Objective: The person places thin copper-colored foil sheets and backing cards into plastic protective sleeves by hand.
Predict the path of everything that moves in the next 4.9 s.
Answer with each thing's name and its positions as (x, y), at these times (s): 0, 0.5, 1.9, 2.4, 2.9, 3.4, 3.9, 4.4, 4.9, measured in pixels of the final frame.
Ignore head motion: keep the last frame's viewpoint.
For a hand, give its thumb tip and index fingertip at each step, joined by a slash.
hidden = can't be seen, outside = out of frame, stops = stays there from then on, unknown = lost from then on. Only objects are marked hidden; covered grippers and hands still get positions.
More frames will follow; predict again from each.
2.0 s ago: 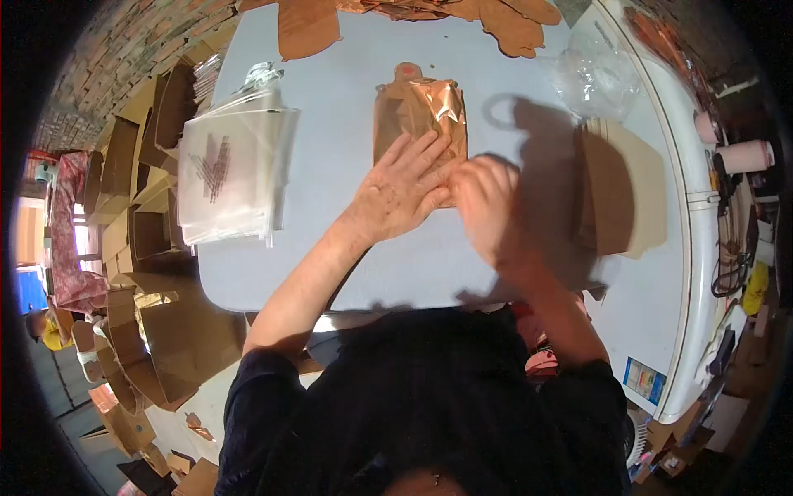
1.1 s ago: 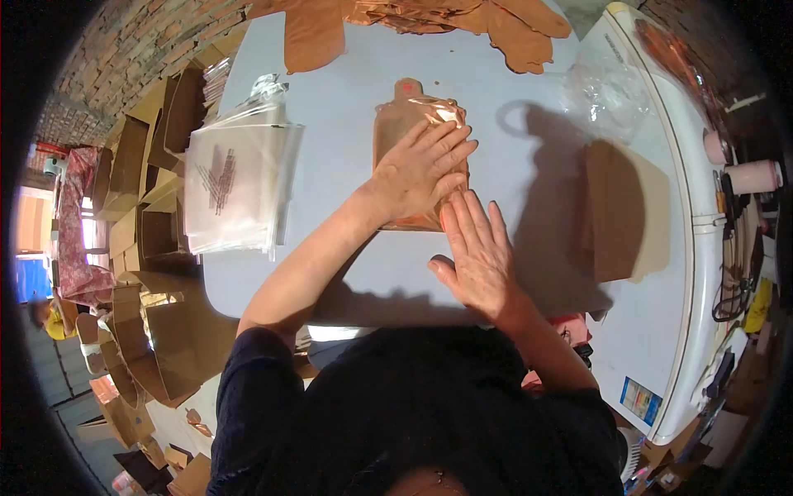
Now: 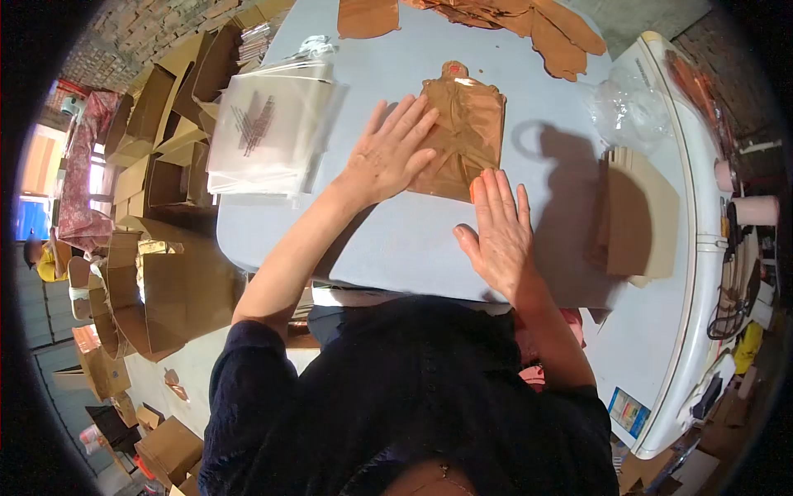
shiny copper foil sheet: (458, 134) (455, 137) (458, 133) (460, 137) (460, 136) (437, 100) (451, 246) stops
left hand: (433, 152)/(436, 109) (410, 194)/(401, 182) (454, 191)/(444, 137) (452, 191)/(446, 137) (452, 190)/(445, 135) (401, 144)/(356, 71) (391, 276)/(416, 232) (446, 212)/(468, 177) unknown

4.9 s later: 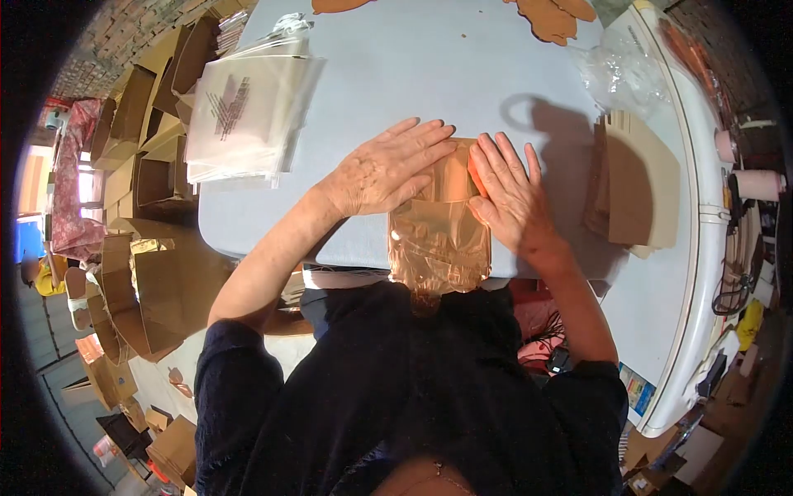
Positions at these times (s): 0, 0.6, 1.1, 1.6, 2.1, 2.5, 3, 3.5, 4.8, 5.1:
shiny copper foil sheet: (440, 213) (438, 213) (438, 214) (438, 215) (435, 229) (434, 227) (435, 225) (436, 215) (436, 189) (437, 189)
right hand: (478, 199)/(479, 147) (469, 201)/(466, 157) (471, 201)/(467, 159) (473, 286)/(472, 231) (474, 261)/(465, 238) (465, 259)/(460, 247) (478, 257)/(462, 242) (475, 254)/(464, 241) (468, 222)/(478, 223) (469, 221)/(481, 217)

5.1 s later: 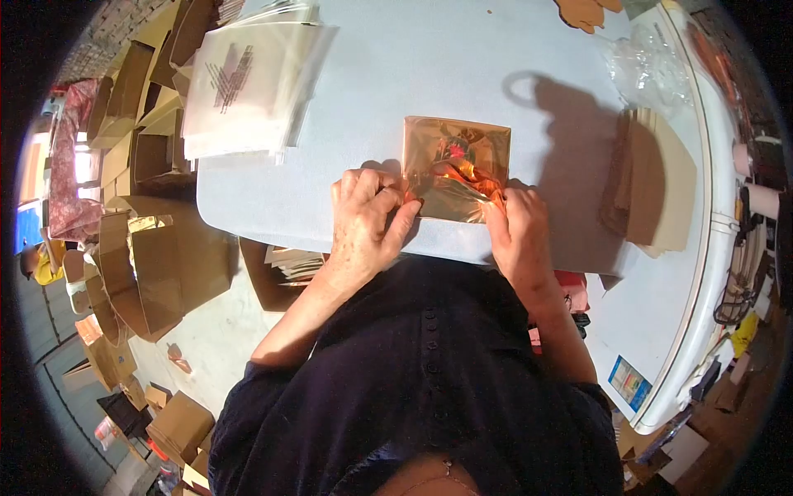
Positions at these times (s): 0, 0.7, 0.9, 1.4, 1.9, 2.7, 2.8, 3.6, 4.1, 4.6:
left hand: (417, 209)/(401, 203) (411, 201)/(399, 187) (442, 221)/(437, 190) (465, 254)/(463, 173) (465, 253)/(461, 171) (465, 247)/(478, 172) (465, 244)/(481, 173) (455, 222)/(477, 170) (469, 237)/(488, 169) (458, 224)/(482, 169)
right hand: (487, 206)/(500, 204) (482, 200)/(497, 205) (481, 199)/(497, 205) (484, 201)/(500, 204) (504, 203)/(511, 203) (498, 201)/(508, 199) (499, 201)/(508, 200) (449, 242)/(482, 170) (449, 236)/(481, 170) (495, 229)/(523, 194)

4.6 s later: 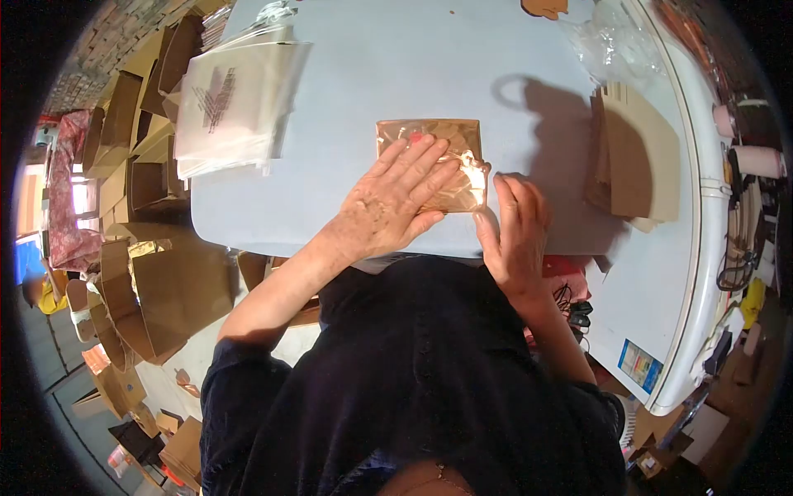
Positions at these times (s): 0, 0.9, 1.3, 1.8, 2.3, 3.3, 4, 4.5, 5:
right hand: (477, 218)/(499, 179) (482, 177)/(490, 174) (485, 179)/(488, 174) (487, 183)/(486, 177) (471, 183)/(477, 177) (469, 169)/(475, 168) (466, 168)/(473, 165) (466, 172)/(472, 165) (475, 187)/(484, 186)

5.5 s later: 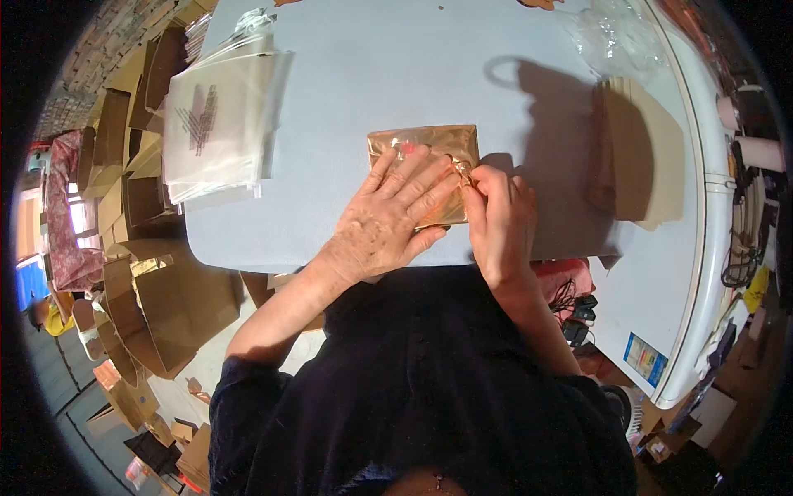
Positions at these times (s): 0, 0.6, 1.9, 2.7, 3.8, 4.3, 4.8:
right hand: (463, 186)/(472, 182) (463, 184)/(468, 179) (462, 180)/(469, 172) (463, 178)/(466, 151) (460, 241)/(467, 200) (443, 130)/(447, 120) (398, 130)/(418, 120)

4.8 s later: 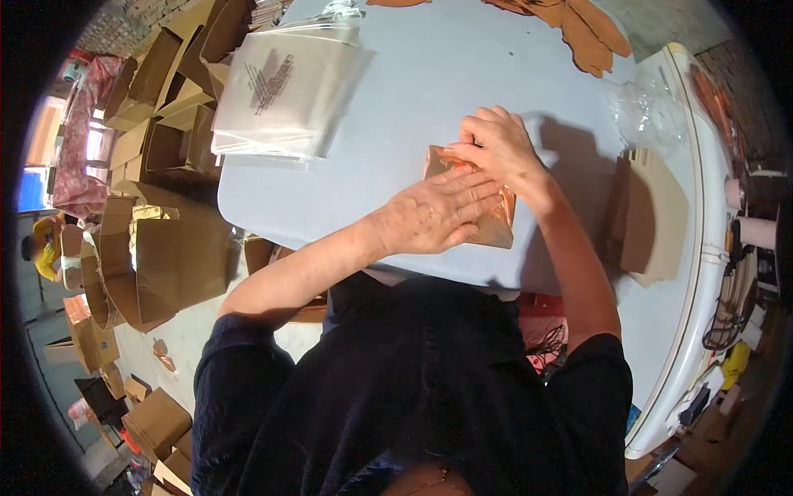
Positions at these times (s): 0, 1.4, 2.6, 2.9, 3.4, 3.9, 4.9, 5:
shiny copper foil sheet: (468, 196) (466, 237) (468, 234) (467, 233) (469, 235) (464, 233) (462, 237) (460, 245)
beige backing card: (655, 216) (655, 216) (655, 216) (654, 224) (664, 216) (592, 115) (488, 208) (481, 215)
left hand: (474, 233)/(494, 195) (456, 265)/(493, 242) (457, 266)/(492, 241) (454, 265)/(491, 242) (457, 267)/(491, 241) (455, 266)/(492, 236) (451, 273)/(490, 242) (450, 278)/(488, 249)
right hand: (454, 150)/(473, 147) (518, 204)/(524, 194) (670, 188)/(674, 167) (671, 188)/(672, 172) (680, 185)/(684, 180) (605, 64)/(602, 61) (490, 141)/(492, 141) (481, 148)/(481, 144)

